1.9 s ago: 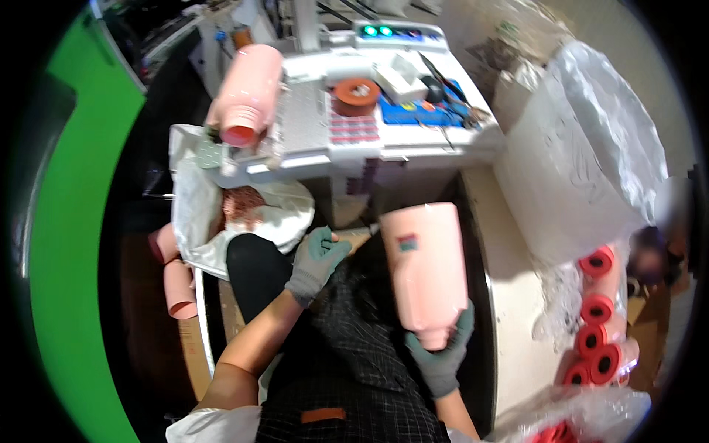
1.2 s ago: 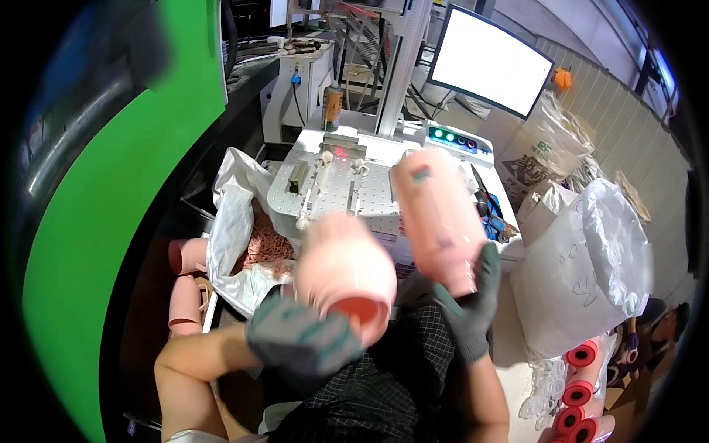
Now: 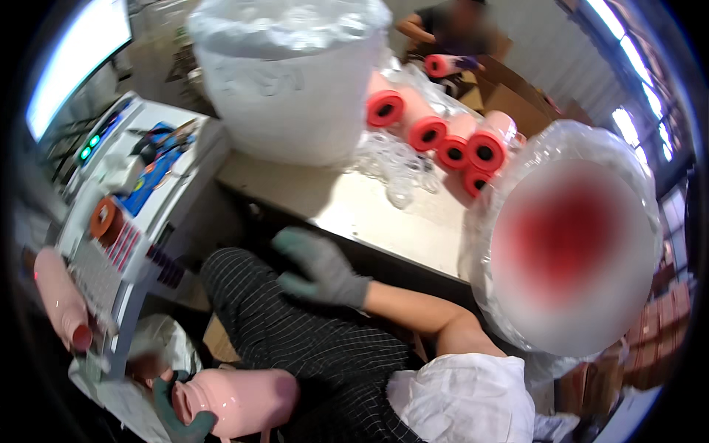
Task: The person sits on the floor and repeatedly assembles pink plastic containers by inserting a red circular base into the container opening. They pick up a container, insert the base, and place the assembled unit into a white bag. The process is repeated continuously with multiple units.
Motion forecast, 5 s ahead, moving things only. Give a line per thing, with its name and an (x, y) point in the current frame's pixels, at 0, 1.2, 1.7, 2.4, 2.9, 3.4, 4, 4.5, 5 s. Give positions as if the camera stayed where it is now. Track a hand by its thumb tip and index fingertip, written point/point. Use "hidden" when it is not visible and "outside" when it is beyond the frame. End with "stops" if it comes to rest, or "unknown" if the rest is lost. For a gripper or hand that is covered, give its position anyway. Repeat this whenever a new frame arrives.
pink plastic jug: (238, 403) (198, 340) (240, 337) (234, 350) (284, 366) (349, 294) hidden hidden (461, 103)
pink plastic jug: outside outside outside outside outside outside outside outside (186, 420)
red circular base: hidden (294, 291) (252, 262) (251, 294) (268, 301) (358, 218) hidden hidden (462, 124)
left hand: (203, 412)/(170, 374) (175, 395)/(176, 374) (212, 385)/(204, 370) (197, 400)/(206, 387) (279, 409)/(261, 398) (367, 383)/(373, 366) (228, 376)/(195, 376) outside (182, 430)/(176, 439)
right hand: (291, 278)/(287, 242) (305, 272)/(301, 255) (276, 274)/(261, 245) (282, 309)/(264, 278) (286, 290)/(278, 304) (379, 223)/(358, 224) (404, 122)/(395, 121) (293, 259)/(288, 251) (171, 353)/(159, 335)

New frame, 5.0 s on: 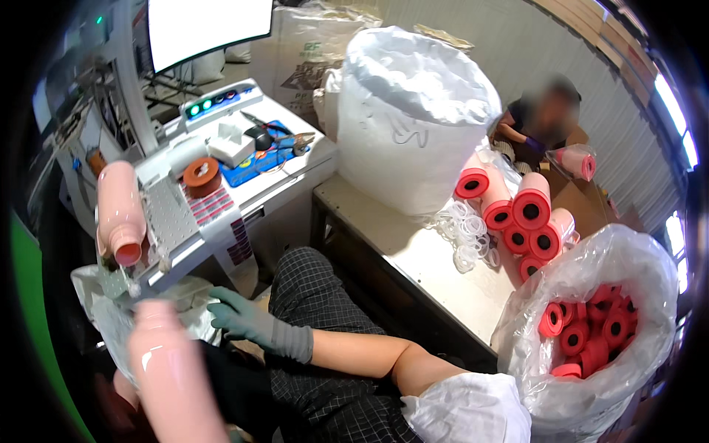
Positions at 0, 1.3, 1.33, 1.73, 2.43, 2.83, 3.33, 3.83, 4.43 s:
pink plastic jug: (174, 379) (271, 356) (270, 358) (266, 364) (283, 353) (290, 346) (289, 349) (290, 352) (285, 344)
white sealing ring: hidden hidden hidden hidden hidden (469, 263) (448, 278) (272, 317) hidden
left hand: (165, 385)/(152, 388) (350, 361)/(337, 322) (348, 360)/(333, 322) (327, 374)/(300, 345) (281, 365)/(255, 324) (288, 346)/(258, 313) (289, 349)/(248, 308) (289, 354)/(272, 339) (293, 353)/(279, 337)
right hand: (223, 311)/(213, 293) (340, 365)/(337, 356) (337, 365)/(335, 356) (334, 293)/(335, 296) (344, 292)/(344, 289) (466, 260)/(471, 256) (456, 265)/(458, 261) (288, 356)/(280, 332) (287, 375)/(274, 340)

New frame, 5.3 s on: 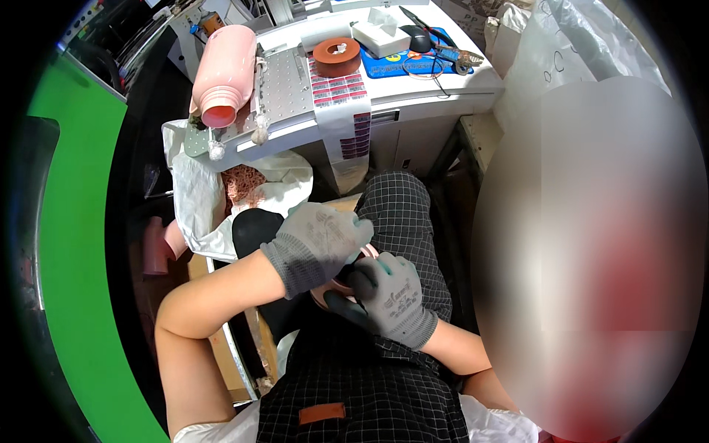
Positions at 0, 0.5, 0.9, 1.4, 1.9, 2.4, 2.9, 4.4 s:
pink plastic jug: (225, 72) (225, 72) (225, 72) (225, 72) (225, 72) (225, 72) (225, 72) (313, 294)
pink plastic jug: (346, 279) (385, 296) (450, 219) (442, 235) (437, 237) (435, 240) (476, 208) (223, 73)
barcode sticker: hidden hidden hidden hidden (351, 188) (405, 215) (493, 160) hidden
left hand: (358, 253)/(360, 239) (397, 313)/(399, 274) (349, 158)/(334, 149) (350, 154)/(337, 135) (355, 198)/(351, 190) (398, 214)/(399, 210) (249, 161)/(235, 138) (314, 302)/(295, 249)
right hand: (340, 299)/(352, 280) (456, 304)/(439, 295) (458, 294)/(503, 252) (437, 309)/(488, 266) (432, 308)/(482, 268) (427, 310)/(476, 272) (491, 282)/(504, 246) (303, 192)/(304, 144)

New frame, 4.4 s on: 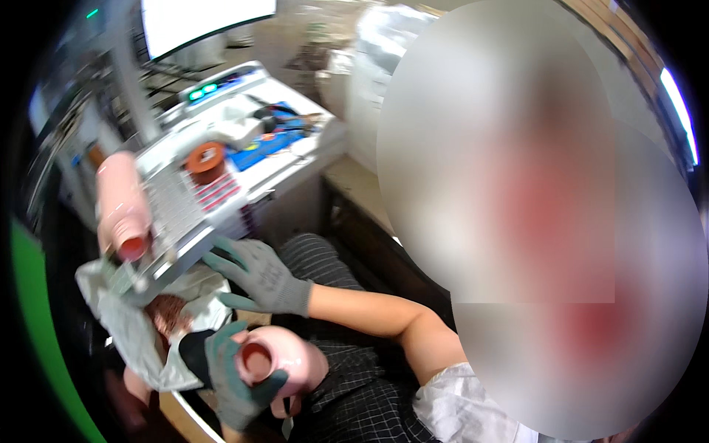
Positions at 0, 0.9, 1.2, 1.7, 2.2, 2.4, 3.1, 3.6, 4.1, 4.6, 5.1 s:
pink plastic jug: (282, 363) (317, 324) (274, 318) (277, 322) (286, 316) (292, 314) (301, 319) (342, 320) (347, 283) (385, 290) (531, 224)
red circular base: hidden hidden (590, 296) (334, 279) (356, 275) (363, 274) (364, 292) (412, 305) (395, 259) (441, 279) (502, 251)
barcode sticker: hidden hidden (299, 332) (292, 315) (314, 308) (324, 307) (334, 322) (375, 350) (364, 291) (419, 309) hidden
left hand: (287, 372)/(248, 337) (251, 324)/(235, 296) (204, 335)/(191, 321) (232, 346)/(243, 340) (219, 347)/(232, 343) (223, 346)/(229, 340) (220, 337)/(230, 332) (246, 327)/(245, 319) (260, 327)/(244, 313) (288, 315)/(263, 292) (370, 319)/(331, 281)
right hand: (231, 289)/(216, 248) (550, 319)/(566, 310) (585, 291)/(586, 289) (342, 314)/(333, 274) (366, 303)/(354, 265) (376, 297)/(361, 264) (436, 252)/(389, 228) (425, 234)/(375, 211) (407, 280)/(395, 255) (478, 251)/(431, 232) (466, 242)/(448, 236)

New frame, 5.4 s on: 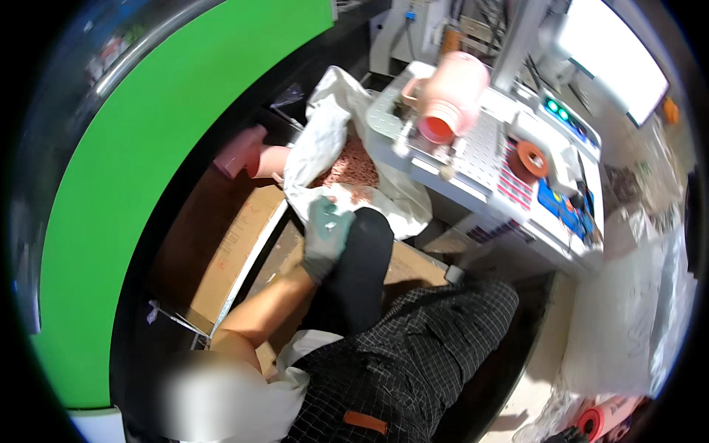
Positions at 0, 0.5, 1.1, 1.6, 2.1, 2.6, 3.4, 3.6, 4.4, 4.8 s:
pink plastic jug: (613, 413) hidden hidden outside stops
pink plastic jug: (269, 163) (273, 166) (357, 277) (439, 340) (421, 321) (433, 329) (452, 342) (451, 345) (473, 345) (459, 323)
red circular base: (589, 423) hidden hidden outside stops
white sealing ring: hidden hidden hidden hidden hidden hidden hidden outside (510, 341) (448, 312)
pink plastic sprue: hidden hidden hidden (431, 356) (476, 372) (517, 384) hidden hidden hidden hidden
left hand: (350, 217)/(336, 204) (274, 176)/(258, 178) (325, 283)/(324, 269) (418, 374)/(452, 310) (437, 377)/(478, 344) (418, 370)/(443, 333) (423, 345)/(463, 317) (423, 347)/(463, 320) (439, 354)/(485, 311) (432, 350)/(430, 328)
right hand: (565, 390)/(566, 380) (488, 324)/(489, 313) (458, 241)/(434, 222) (427, 364)/(457, 326) (434, 379)/(447, 367) (502, 374)/(503, 365) (522, 409)/(525, 409) outside/(534, 442) (500, 362)/(501, 360) (422, 353)/(443, 332)

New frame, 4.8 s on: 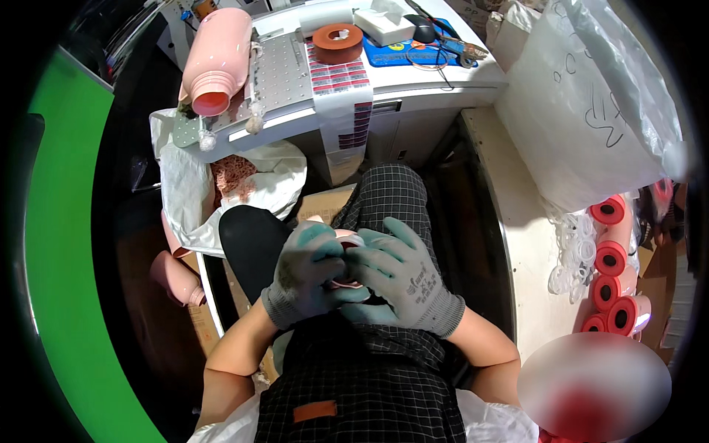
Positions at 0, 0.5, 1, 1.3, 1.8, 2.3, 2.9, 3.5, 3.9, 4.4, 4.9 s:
pink plastic jug: (217, 59) (217, 59) (217, 59) (217, 59) (217, 59) (217, 59) (217, 59) (217, 59) (217, 59) (226, 94) (292, 299)
pink plastic jug: (346, 259) (343, 258) (346, 277) (376, 280) (454, 221) (452, 223) (442, 232) (433, 237) (443, 219) (380, 71) (214, 49)
strip of barcode labels: (343, 109) (343, 109) (343, 109) (343, 109) (340, 110) (352, 125) (342, 107) stops
barcode sticker: hidden hidden hidden hidden hidden hidden (344, 182) (404, 213) (448, 175) (333, 27) hidden
left hand: (364, 291)/(342, 274) (350, 277)/(351, 249) (343, 255)/(343, 246) (365, 259)/(355, 223) (336, 144)/(316, 135) (357, 159)/(328, 133) (346, 196)/(340, 188) (399, 211)/(396, 212) (369, 205)/(352, 167) (242, 160)/(244, 143) (316, 300)/(323, 296)
right hand: (353, 302)/(357, 269) (338, 300)/(356, 276) (344, 299)/(356, 284) (397, 306)/(417, 292) (502, 285)/(505, 250) (444, 295)/(497, 255) (431, 300)/(480, 272) (424, 304)/(461, 283) (460, 292)/(498, 247) (408, 163)/(456, 98) (237, 103)/(203, 81)

